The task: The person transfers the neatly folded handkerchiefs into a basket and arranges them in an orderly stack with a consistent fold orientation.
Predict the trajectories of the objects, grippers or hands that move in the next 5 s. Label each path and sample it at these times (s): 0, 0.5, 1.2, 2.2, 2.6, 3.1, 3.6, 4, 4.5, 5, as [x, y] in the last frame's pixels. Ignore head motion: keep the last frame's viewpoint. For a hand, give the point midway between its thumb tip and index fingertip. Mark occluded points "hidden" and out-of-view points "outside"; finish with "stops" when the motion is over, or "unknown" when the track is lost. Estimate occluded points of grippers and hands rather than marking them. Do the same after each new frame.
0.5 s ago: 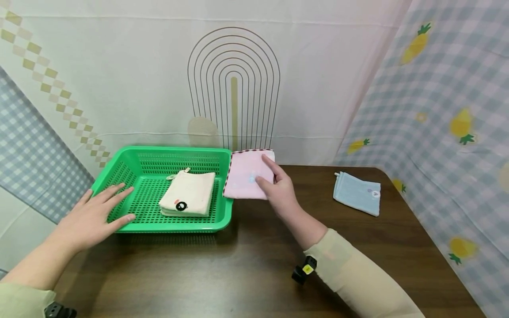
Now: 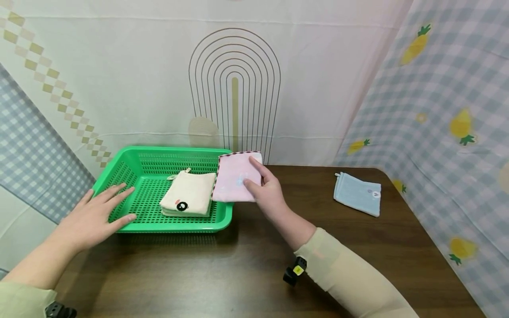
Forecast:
pink handkerchief with striped edge: [238, 177] [226, 177] [212, 176] [196, 176] [191, 177] [185, 179] [185, 186] [184, 186] [178, 182] [180, 185]
right hand: [248, 169] [236, 170] [222, 170] [206, 170] [200, 171] [194, 172] [196, 177] [197, 176] [191, 172] [194, 175]

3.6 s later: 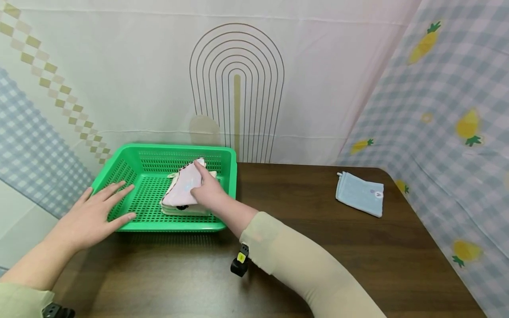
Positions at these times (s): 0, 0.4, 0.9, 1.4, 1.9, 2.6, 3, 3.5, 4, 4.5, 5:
right hand: [197, 175] [198, 174] [191, 171] [194, 174] [198, 174] [200, 173] [197, 171] [197, 167] [200, 167] [213, 172] [226, 180]

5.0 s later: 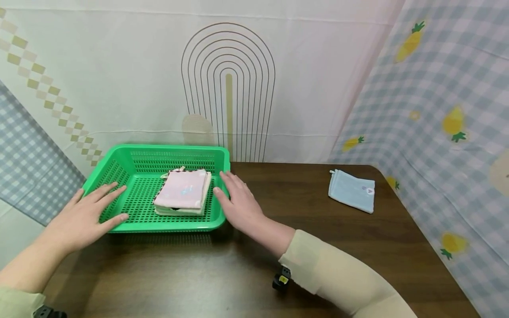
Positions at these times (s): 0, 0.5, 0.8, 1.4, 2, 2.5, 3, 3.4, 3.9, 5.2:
right hand: [220, 179] [234, 186] [240, 190] [256, 192] [270, 194] [284, 194] [292, 195] [298, 195] [309, 196] [341, 190]

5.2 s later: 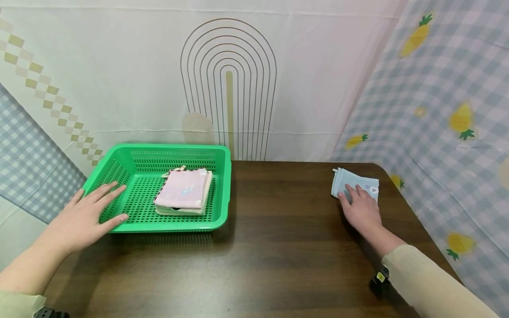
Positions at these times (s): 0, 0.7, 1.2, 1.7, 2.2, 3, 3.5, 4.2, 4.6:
right hand: [345, 189] [355, 186] [361, 184] [366, 184] [365, 184] [363, 185] stops

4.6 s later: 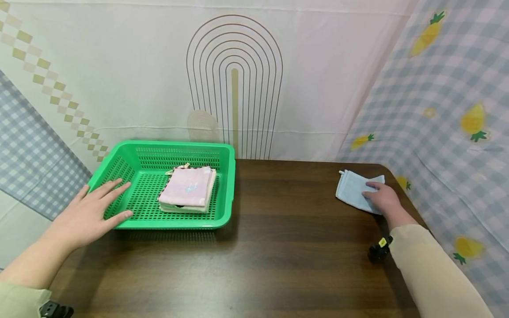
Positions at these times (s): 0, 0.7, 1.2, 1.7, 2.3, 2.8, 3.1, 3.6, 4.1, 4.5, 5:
light blue handkerchief: [360, 191] [359, 189] [360, 188] [357, 186] [347, 185] [335, 184] [331, 185] [325, 186] [317, 186] [311, 186] [307, 184]

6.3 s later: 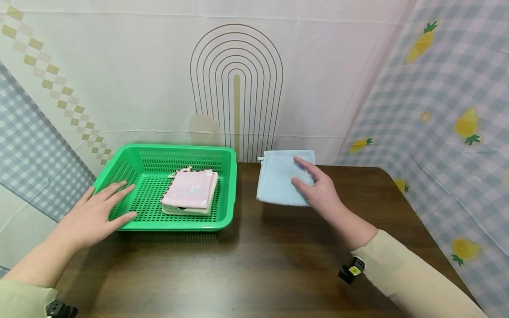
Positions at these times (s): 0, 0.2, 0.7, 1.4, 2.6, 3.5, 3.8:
light blue handkerchief: [286, 178] [283, 177] [275, 176] [265, 176] [236, 175] [214, 177] [207, 178]
right hand: [294, 168] [292, 166] [285, 166] [275, 165] [246, 164] [223, 167] [217, 168]

